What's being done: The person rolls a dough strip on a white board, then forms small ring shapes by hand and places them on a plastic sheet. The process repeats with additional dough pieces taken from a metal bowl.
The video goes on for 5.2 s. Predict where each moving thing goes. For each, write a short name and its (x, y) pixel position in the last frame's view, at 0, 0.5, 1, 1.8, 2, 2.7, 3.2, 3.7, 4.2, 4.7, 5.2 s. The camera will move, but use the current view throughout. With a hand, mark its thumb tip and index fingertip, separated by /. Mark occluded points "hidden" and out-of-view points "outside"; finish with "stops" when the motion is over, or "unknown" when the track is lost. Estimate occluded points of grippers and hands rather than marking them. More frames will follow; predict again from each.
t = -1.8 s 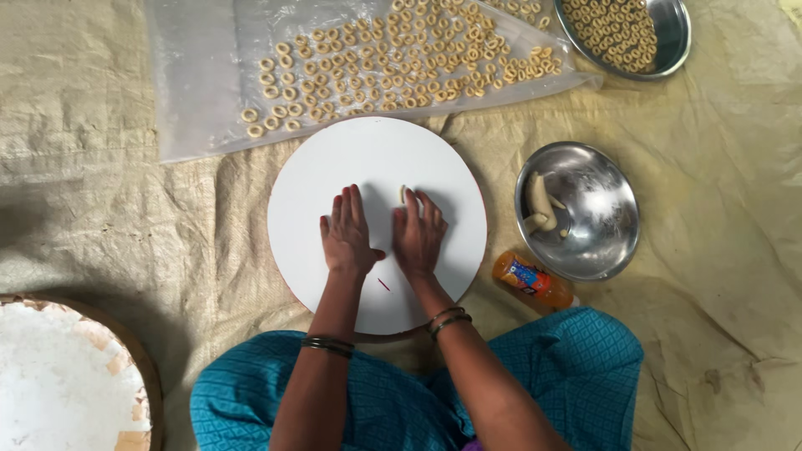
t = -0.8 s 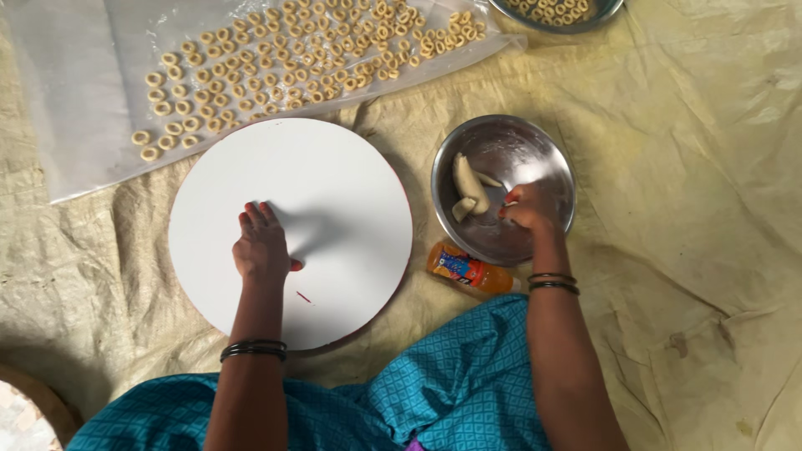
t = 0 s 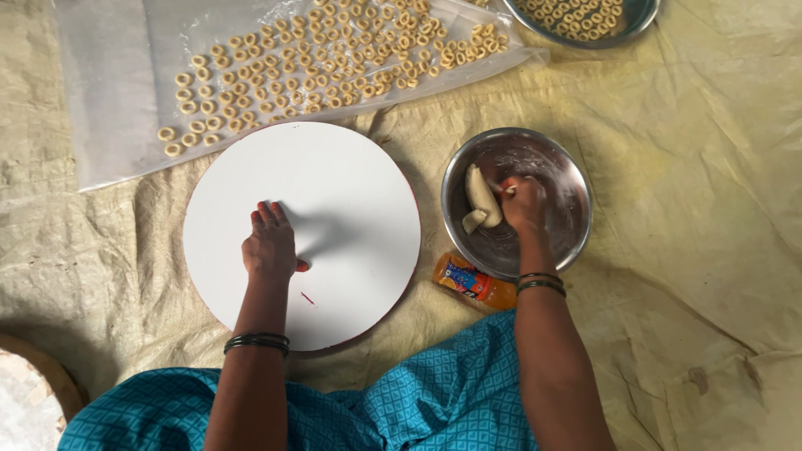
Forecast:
pale dough strip: (504, 189) (470, 152) (381, 181) (363, 199) (359, 206) (326, 202) (305, 200) (300, 200) (295, 200) (336, 259) (328, 203)
left hand: (307, 274)/(273, 202) (301, 272)/(265, 200) (296, 273)/(261, 203) (293, 273)/(259, 203) (293, 275)/(259, 203) (276, 243)/(247, 217) (263, 246)/(233, 224) (260, 243)/(233, 221) (259, 246)/(231, 222) stops
right hand: (507, 191)/(505, 183) (474, 163)/(467, 147) (386, 186)/(382, 166) (368, 191)/(368, 184) (360, 198)/(357, 195) (303, 276)/(303, 238) (279, 151)/(291, 114) (309, 291)/(309, 250) (262, 152)/(275, 117) (309, 299)/(309, 259) (263, 158)/(272, 127)

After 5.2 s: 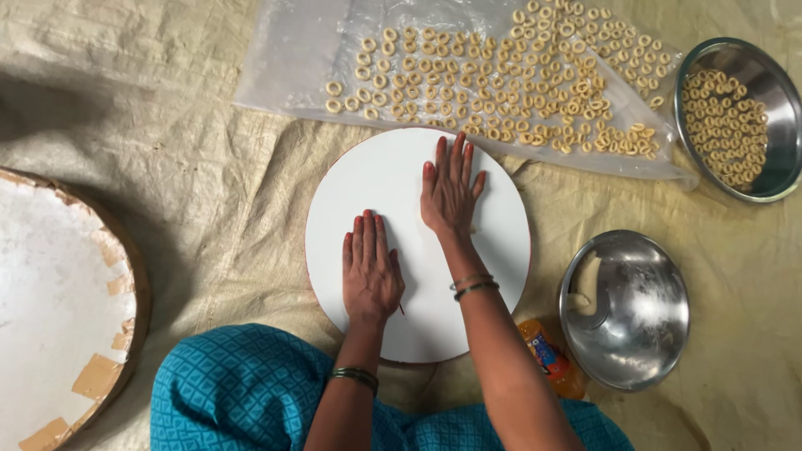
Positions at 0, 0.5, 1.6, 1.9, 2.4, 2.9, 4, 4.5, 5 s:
pale dough strip: (461, 229) (460, 276) (452, 224) (453, 225) (459, 196) (445, 224) (447, 221) (442, 225) (438, 224)
left hand: (391, 250)/(373, 215) (396, 248)/(376, 214) (407, 244)/(387, 210) (459, 264)/(454, 219) (491, 218)/(481, 171) (479, 264)/(480, 223) (492, 242)/(487, 197) (484, 261)/(485, 216) (483, 245)/(476, 200)
right hand: (427, 164)/(445, 137) (413, 293)/(420, 254) (484, 256)/(505, 239) (488, 254)/(507, 241) (496, 257)/(514, 246) (498, 255)/(515, 244) (502, 260)/(520, 247) stops

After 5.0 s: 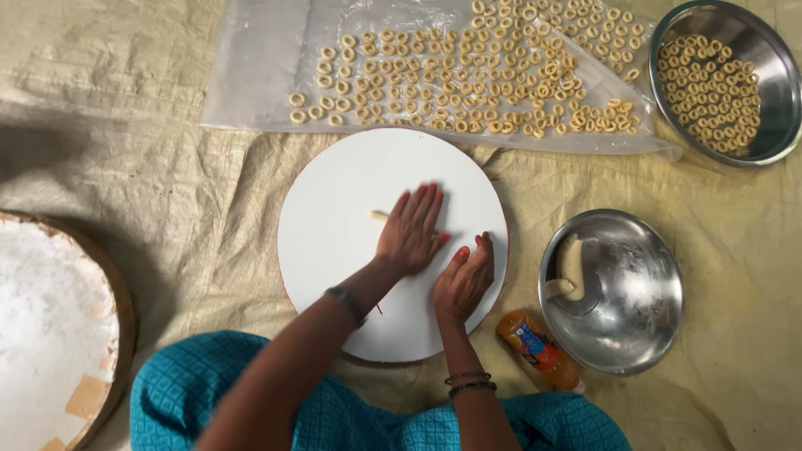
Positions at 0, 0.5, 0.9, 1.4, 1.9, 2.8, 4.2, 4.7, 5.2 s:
pale dough strip: (403, 220) (405, 219) (398, 231) (405, 209) (405, 234) (400, 249) (389, 214) (382, 247) (403, 202)
left hand: (447, 236)/(436, 192) (450, 240)/(452, 199) (439, 265)/(446, 224) (459, 219)/(452, 174) (424, 236)/(415, 189) (399, 227)/(377, 188) (297, 142)/(328, 134) stops
right hand: (464, 247)/(481, 235) (464, 248)/(482, 235) (464, 247)/(483, 235) (463, 247)/(480, 233) (463, 245)/(483, 232) (467, 242)/(485, 228) (388, 173)/(412, 144) (372, 242)/(394, 206) (398, 149)/(417, 122)

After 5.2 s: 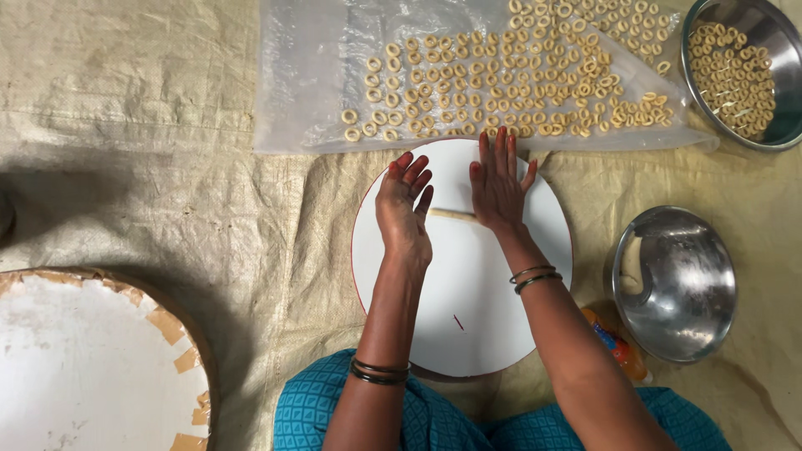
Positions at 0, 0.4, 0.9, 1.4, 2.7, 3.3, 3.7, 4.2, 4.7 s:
pale dough strip: (469, 217) (469, 260) (478, 219) (480, 262) (476, 245) (465, 229) (465, 258) (463, 226) (464, 255)
left hand: (392, 170)/(411, 157) (393, 163)/(413, 153) (390, 165)/(412, 153) (388, 166)/(408, 152) (379, 164)/(398, 149) (368, 166)/(382, 148) (369, 163)/(386, 146) (369, 161)/(385, 144) (375, 162)/(388, 143)
right hand: (472, 166)/(484, 137) (470, 253)/(478, 214) (483, 168)/(497, 141) (484, 244)/(493, 211) (427, 242)/(432, 202) (401, 206)/(421, 164) (403, 280)/(412, 239) (434, 196)/(451, 160) (437, 257)/(452, 220)

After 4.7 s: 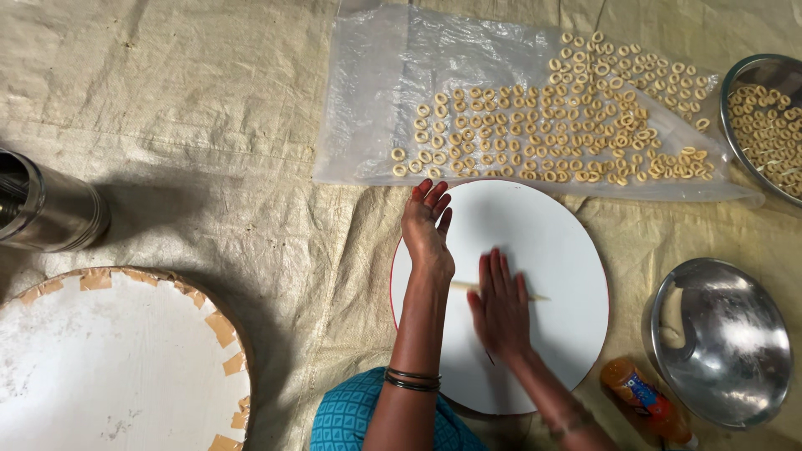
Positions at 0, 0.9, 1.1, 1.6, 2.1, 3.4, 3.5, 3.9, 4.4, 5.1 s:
pale dough strip: (497, 291) (496, 295) (500, 260) (502, 283) (504, 250) (501, 282) (501, 275) (498, 252) (496, 258) (496, 275)
left hand: (417, 198)/(429, 181) (421, 201)/(429, 180) (419, 199)/(429, 181) (419, 200)/(430, 183) (411, 193)/(427, 183) (401, 187)/(418, 176) stops
right hand: (471, 292)/(487, 256) (475, 303)/(492, 264) (479, 231)/(497, 199) (513, 282)/(525, 248) (510, 208)/(526, 181) (434, 291)/(444, 250) (428, 280)/(444, 236) (427, 236)/(441, 189) (414, 245)/(434, 200) (463, 265)/(479, 229)

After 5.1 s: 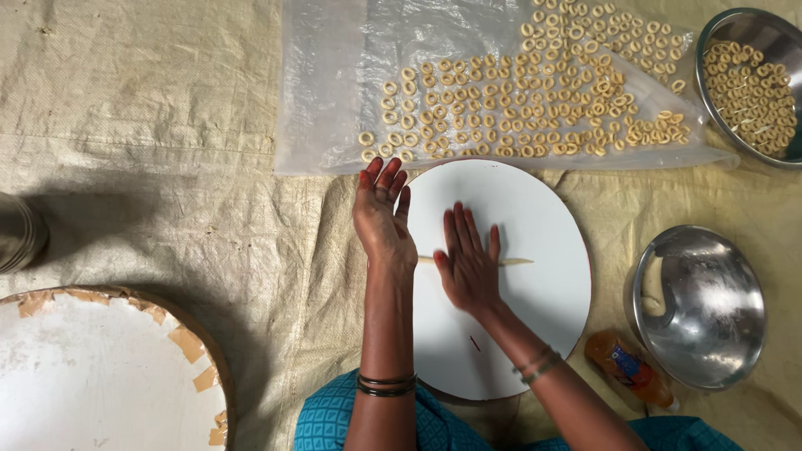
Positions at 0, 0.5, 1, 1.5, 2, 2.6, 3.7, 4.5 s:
pale dough strip: (472, 261) (470, 251) (480, 233) (483, 267) (485, 232) (484, 231) (478, 260) (479, 276)
right hand: (438, 252)/(453, 214) (470, 219)/(485, 182) (489, 182)/(508, 153) (498, 241)/(515, 207) (453, 205)/(465, 169) (453, 198)/(466, 167) (401, 259)/(404, 216) (389, 296)/(394, 249)

